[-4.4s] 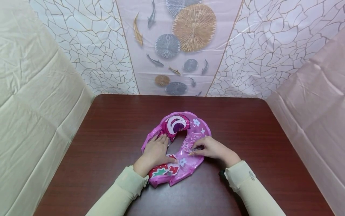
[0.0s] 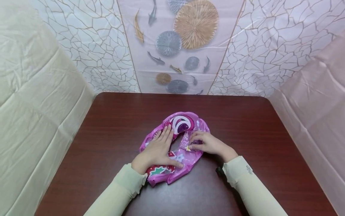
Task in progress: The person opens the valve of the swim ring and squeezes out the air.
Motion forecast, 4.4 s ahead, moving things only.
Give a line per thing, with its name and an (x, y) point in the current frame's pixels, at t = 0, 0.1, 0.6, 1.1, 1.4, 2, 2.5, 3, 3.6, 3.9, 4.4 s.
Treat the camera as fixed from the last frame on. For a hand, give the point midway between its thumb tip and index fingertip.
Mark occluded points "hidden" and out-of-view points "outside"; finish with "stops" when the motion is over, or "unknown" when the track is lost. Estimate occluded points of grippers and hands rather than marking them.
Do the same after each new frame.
right hand: (193, 146) (193, 146) (192, 147) (192, 148) (192, 148) (192, 148) (192, 145) (192, 139) (193, 146) (192, 145) (192, 142)

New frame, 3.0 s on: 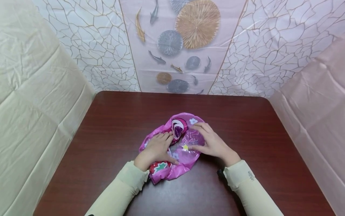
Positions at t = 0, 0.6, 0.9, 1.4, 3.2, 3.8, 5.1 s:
right hand: (193, 138) (193, 145) (193, 145) (193, 142) (191, 146) unknown

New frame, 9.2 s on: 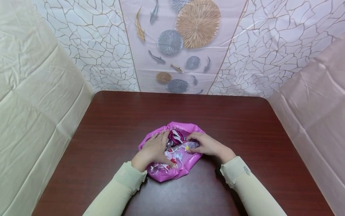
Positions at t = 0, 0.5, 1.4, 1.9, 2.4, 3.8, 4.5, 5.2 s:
left hand: (176, 146) (180, 146) (185, 149) unknown
right hand: (190, 146) (190, 146) (190, 146) (190, 145) (190, 145) (190, 146) (194, 137) (204, 134)

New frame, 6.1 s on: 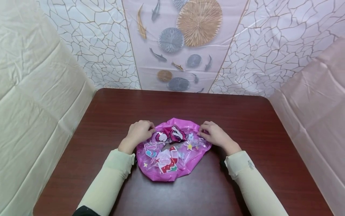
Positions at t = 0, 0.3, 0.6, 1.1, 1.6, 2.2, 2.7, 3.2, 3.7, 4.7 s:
left hand: (159, 131) (158, 130) (157, 130) (154, 129) (146, 125) (148, 126) (145, 129) (143, 127) (141, 127) (132, 143)
right hand: (202, 134) (202, 133) (203, 133) (205, 131) (211, 128) (212, 127) (214, 131) (214, 128) (218, 129) (222, 143)

